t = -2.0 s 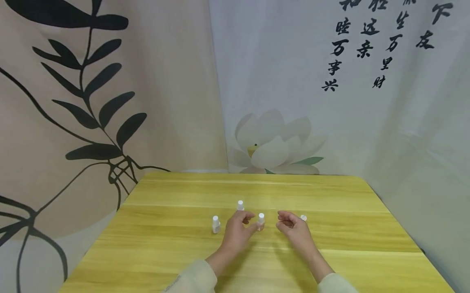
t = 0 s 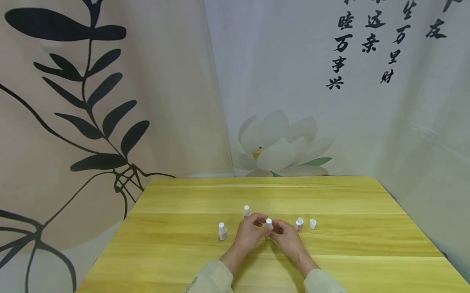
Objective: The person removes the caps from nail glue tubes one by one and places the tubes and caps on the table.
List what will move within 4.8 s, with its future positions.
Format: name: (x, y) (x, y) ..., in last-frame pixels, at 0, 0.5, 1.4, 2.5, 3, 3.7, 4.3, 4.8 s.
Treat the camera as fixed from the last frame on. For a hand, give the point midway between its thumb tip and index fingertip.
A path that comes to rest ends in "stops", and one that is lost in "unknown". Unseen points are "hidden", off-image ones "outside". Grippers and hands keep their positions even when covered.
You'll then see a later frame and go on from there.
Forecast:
right hand: (262, 227) (262, 229) (262, 231) (262, 232) (261, 233) (261, 234) (261, 235) (261, 239)

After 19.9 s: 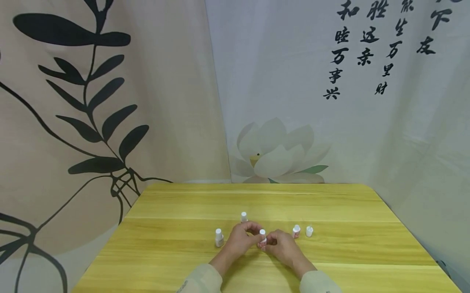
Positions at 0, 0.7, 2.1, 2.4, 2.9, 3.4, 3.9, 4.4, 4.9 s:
pink and white nail glue tube: (263, 244) (263, 244) (263, 244) (263, 244) (258, 235) (262, 242) stops
white nail glue cap: (262, 234) (262, 233) (263, 233) (263, 233) (258, 225) (262, 231) (262, 232) (262, 231) (262, 227)
left hand: (260, 233) (260, 233) (261, 233) (260, 234) (255, 225) (259, 230) (259, 231) (260, 231) (259, 226)
right hand: (257, 247) (258, 247) (258, 247) (258, 247) (252, 237) (257, 245) stops

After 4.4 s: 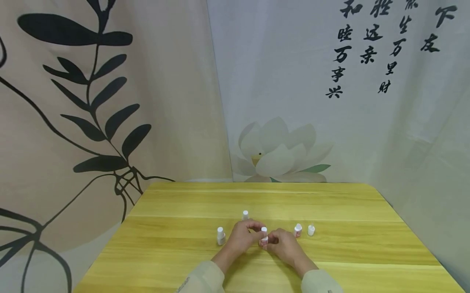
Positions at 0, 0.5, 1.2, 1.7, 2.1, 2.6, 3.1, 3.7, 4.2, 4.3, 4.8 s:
white nail glue cap: (264, 231) (264, 228) (262, 225) (261, 224) (259, 225) (257, 227) (254, 227) (252, 228) (252, 229) stops
left hand: (262, 231) (262, 226) (261, 224) (259, 224) (257, 225) (255, 227) (251, 227) (249, 228) (249, 229) stops

